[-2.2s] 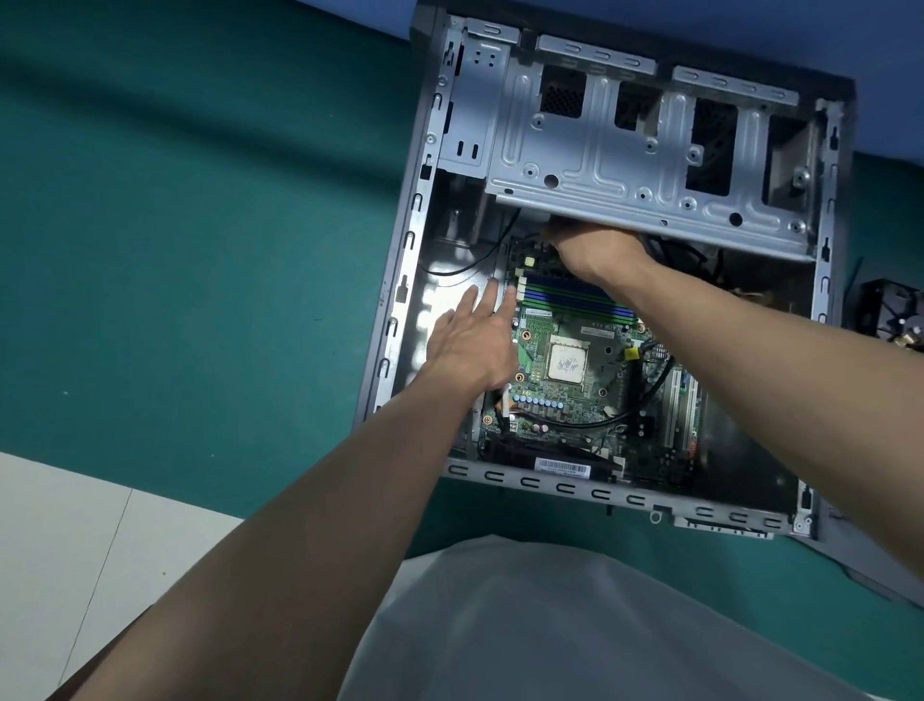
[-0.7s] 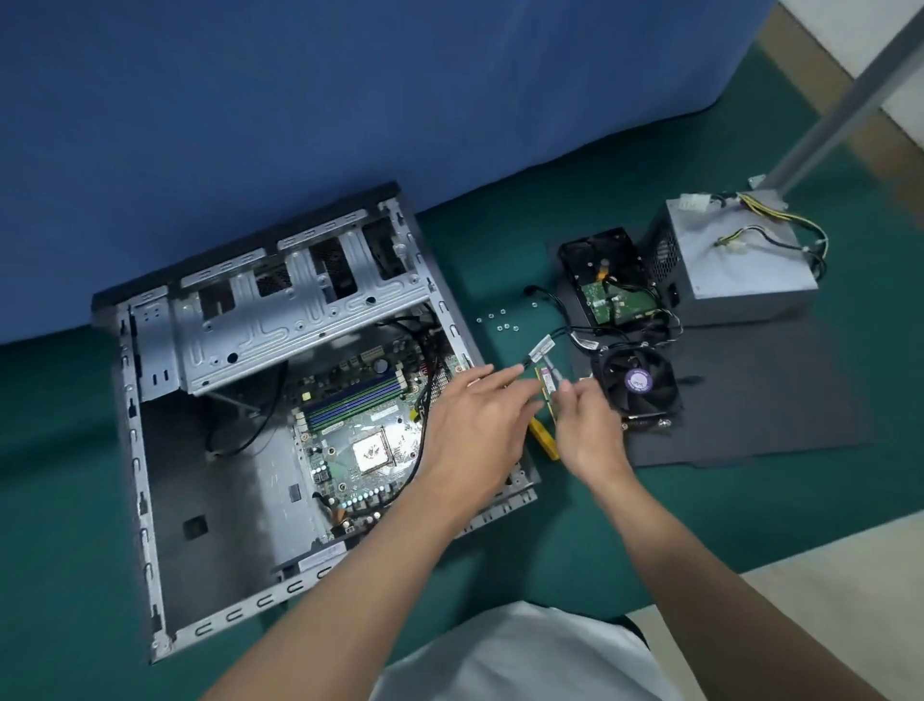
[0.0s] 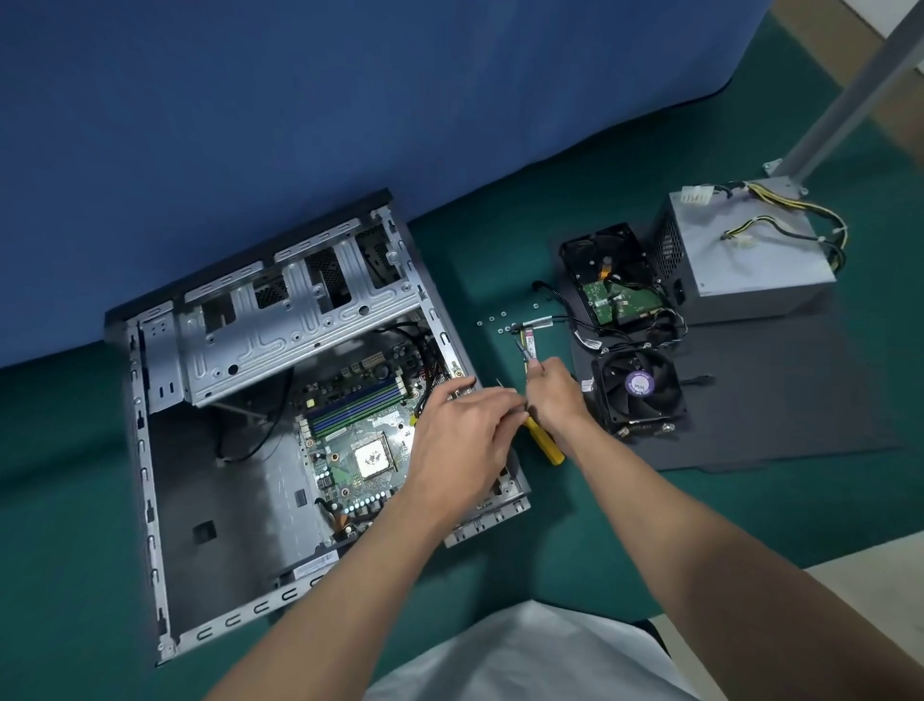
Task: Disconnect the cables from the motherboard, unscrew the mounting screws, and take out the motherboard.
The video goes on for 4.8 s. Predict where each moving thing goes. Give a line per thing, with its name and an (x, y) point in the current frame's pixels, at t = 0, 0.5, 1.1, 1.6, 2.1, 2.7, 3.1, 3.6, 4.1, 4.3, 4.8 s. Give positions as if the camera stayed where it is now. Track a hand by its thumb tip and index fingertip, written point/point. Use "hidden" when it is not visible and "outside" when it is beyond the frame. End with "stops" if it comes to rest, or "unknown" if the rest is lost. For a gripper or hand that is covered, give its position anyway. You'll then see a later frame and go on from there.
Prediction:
slim silver screwdriver: (525, 354) (563, 356) (541, 407) (521, 393) (458, 321) (348, 366) (411, 347) hidden hidden hidden hidden
left hand: (522, 412)/(524, 407) (526, 394)/(530, 375) (517, 417)/(527, 415) (510, 440)/(514, 445) (423, 466)/(416, 416) (264, 491)/(272, 531) (331, 513)/(326, 476) (327, 502)/(324, 478) (330, 501)/(328, 478) (329, 501)/(328, 483) (328, 500)/(329, 486)
right hand: (533, 357)/(534, 377) (567, 368)/(550, 372) (542, 430)/(524, 428) (526, 405)/(516, 421) (466, 325)/(469, 329) (333, 370)/(337, 368) (403, 348)/(416, 344) (399, 349)/(405, 363) (405, 351)/(394, 374) (404, 351)/(395, 374) (400, 362)/(395, 383)

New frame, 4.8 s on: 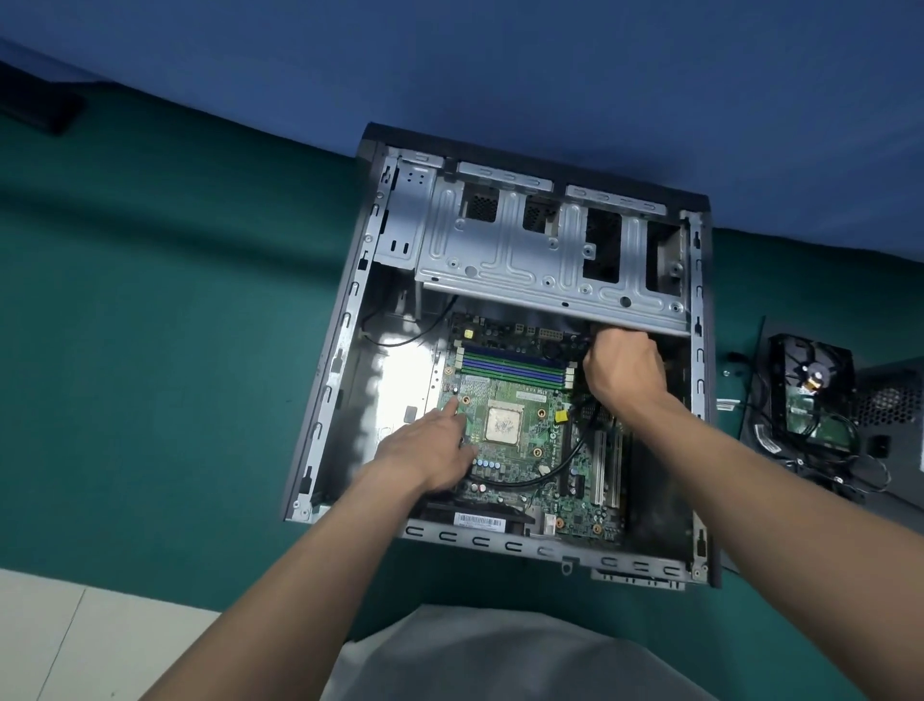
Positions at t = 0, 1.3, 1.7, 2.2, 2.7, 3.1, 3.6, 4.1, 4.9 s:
left hand: (481, 446)/(468, 427) (483, 436)/(469, 425) (481, 437)/(467, 423) (475, 437)/(471, 413) (478, 437)/(472, 412) (478, 438)/(472, 408) (476, 440)/(463, 428) stops
right hand: (614, 357)/(608, 377) (593, 329)/(610, 353) (591, 322)/(609, 343) (599, 331)/(616, 349) (587, 315)/(612, 319) (604, 324)/(620, 336) (594, 312)/(620, 329) (606, 341)/(617, 361) (596, 318)/(615, 342)

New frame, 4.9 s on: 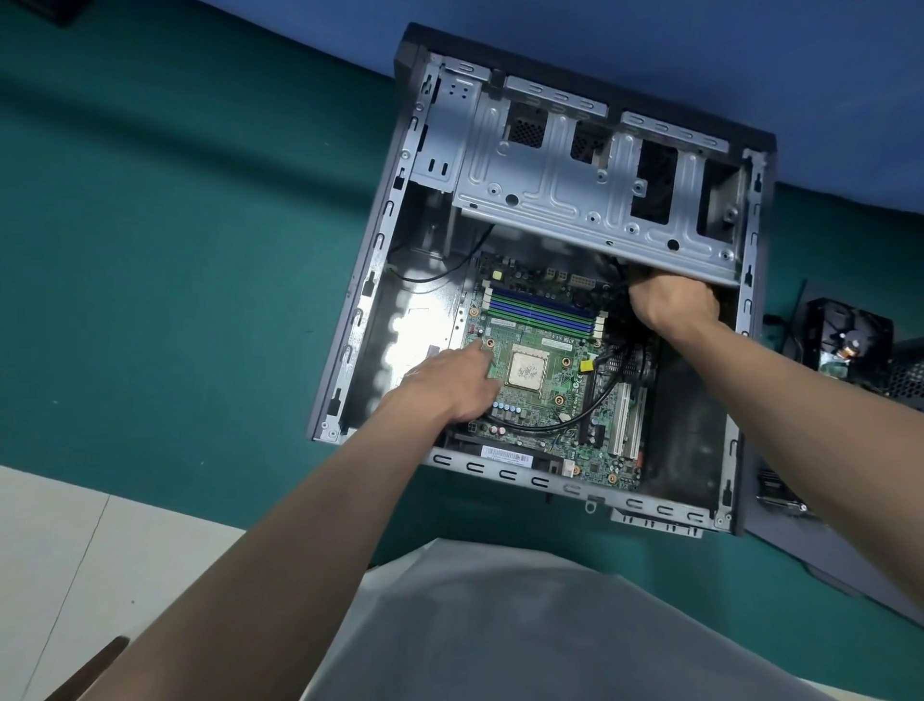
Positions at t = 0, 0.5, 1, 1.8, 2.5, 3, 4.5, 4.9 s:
slim silver screwdriver: hidden hidden hidden hidden hidden (643, 327) (739, 266) (786, 269)
left hand: (500, 380)/(491, 367) (496, 379)/(487, 366) (498, 375)/(488, 364) (498, 375)/(485, 367) (497, 376)/(486, 369) (495, 369)/(487, 373) (558, 272)/(537, 269) (603, 318)/(612, 310)
right hand: (633, 267)/(649, 295) (637, 281)/(648, 294) (639, 282)/(653, 303) (632, 270)/(652, 298) (652, 302)/(656, 322) (646, 321)/(645, 306) (744, 314)/(750, 282) (792, 291)/(770, 294)

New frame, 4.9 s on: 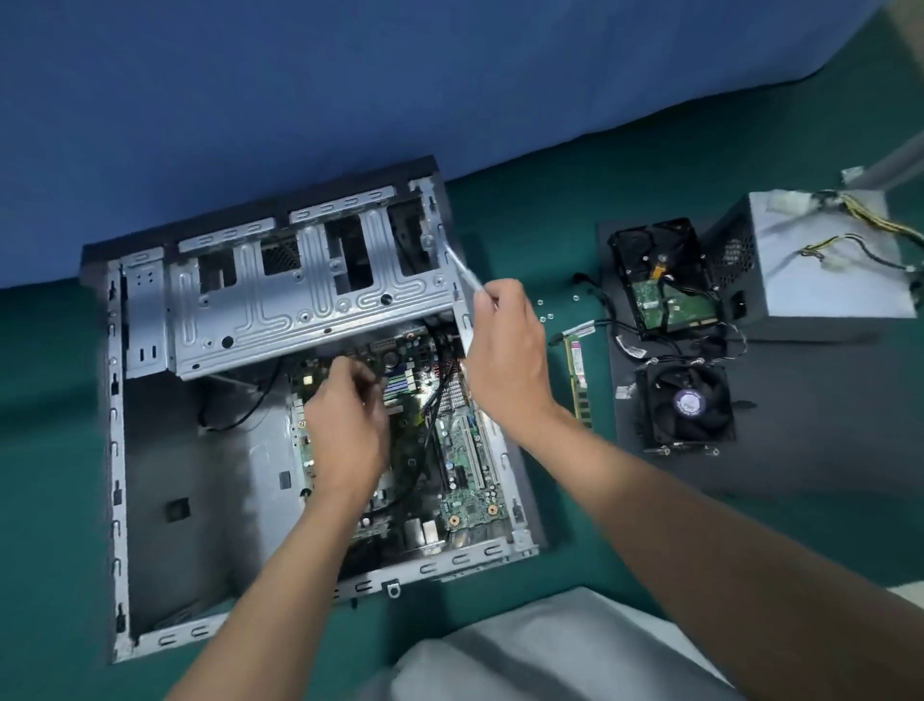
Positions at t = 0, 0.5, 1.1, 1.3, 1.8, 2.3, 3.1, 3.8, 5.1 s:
slim silver screwdriver: (469, 278) (566, 363) (553, 379) (518, 316) (311, 401) (283, 407) (266, 413) hidden hidden
left hand: (376, 386)/(374, 378) (544, 405)/(555, 401) (541, 456)/(533, 397) (443, 474)/(424, 408) (212, 495)/(140, 450) (168, 493)/(100, 445) (174, 496)/(107, 450) stops
right hand: (484, 293)/(475, 302) (566, 361)/(558, 373) (561, 392)/(547, 392) (530, 326)/(520, 336) (295, 406)/(300, 406) (274, 415)/(282, 411) (294, 399)/(286, 418) (276, 397)/(269, 400) (273, 402)/(293, 410)

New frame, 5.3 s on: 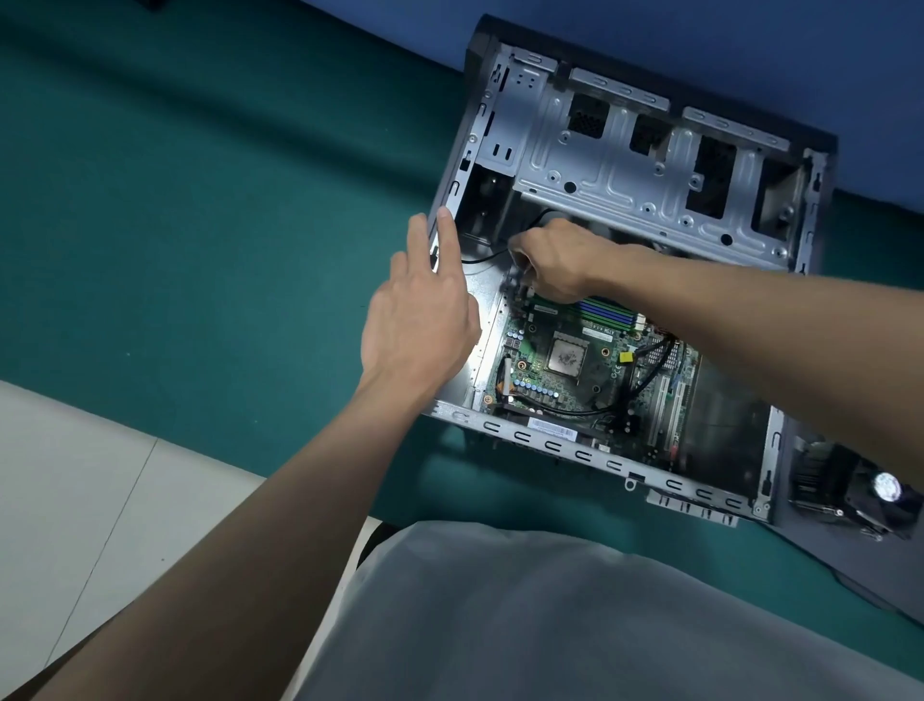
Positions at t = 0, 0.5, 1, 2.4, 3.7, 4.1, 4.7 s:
slim silver screwdriver: (520, 264) (519, 265) hidden (523, 262) (527, 262) (530, 260) (577, 272)
left hand: (456, 288)/(432, 211) (453, 288)/(432, 208) (453, 288)/(432, 209) (453, 289)/(432, 211) (453, 288)/(432, 209) (454, 289)/(431, 208) (494, 294)/(481, 230)
right hand: (538, 268)/(532, 275) (519, 268)/(528, 273) (507, 257)/(539, 270) (524, 262)/(536, 260) (537, 261)/(543, 265) (541, 265)/(537, 270) (558, 274)/(560, 278)

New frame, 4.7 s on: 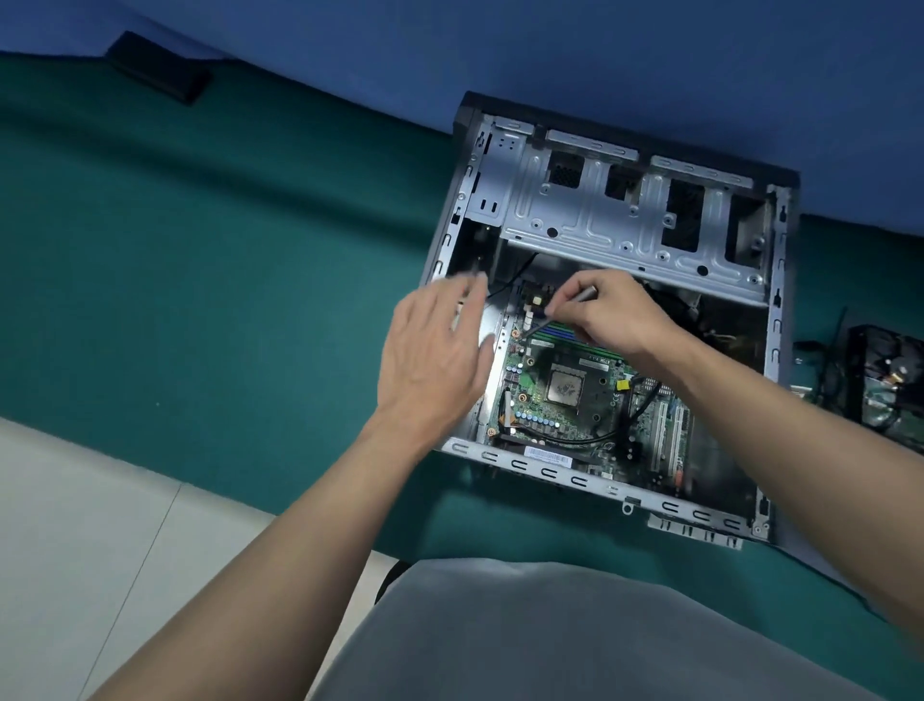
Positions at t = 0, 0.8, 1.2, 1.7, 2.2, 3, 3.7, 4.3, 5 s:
slim silver screwdriver: (563, 309) (850, 405) (845, 465) (767, 482) (865, 366) hidden hidden hidden hidden
small silver screw: hidden hidden (826, 452) (799, 460) (773, 467) hidden hidden hidden hidden
left hand: (486, 333)/(471, 277) (745, 394)/(745, 372) (824, 441)/(810, 372) (794, 458)/(789, 386) (672, 440)/(632, 444) (668, 440)/(635, 445) stops
right hand: (546, 312)/(548, 315) (843, 347)/(848, 369) (834, 420)/(813, 415) (765, 440)/(740, 437) (919, 311)/(834, 354) (680, 348)/(663, 349) (673, 348)/(660, 344) (673, 346)/(663, 344) (675, 345)/(677, 356)

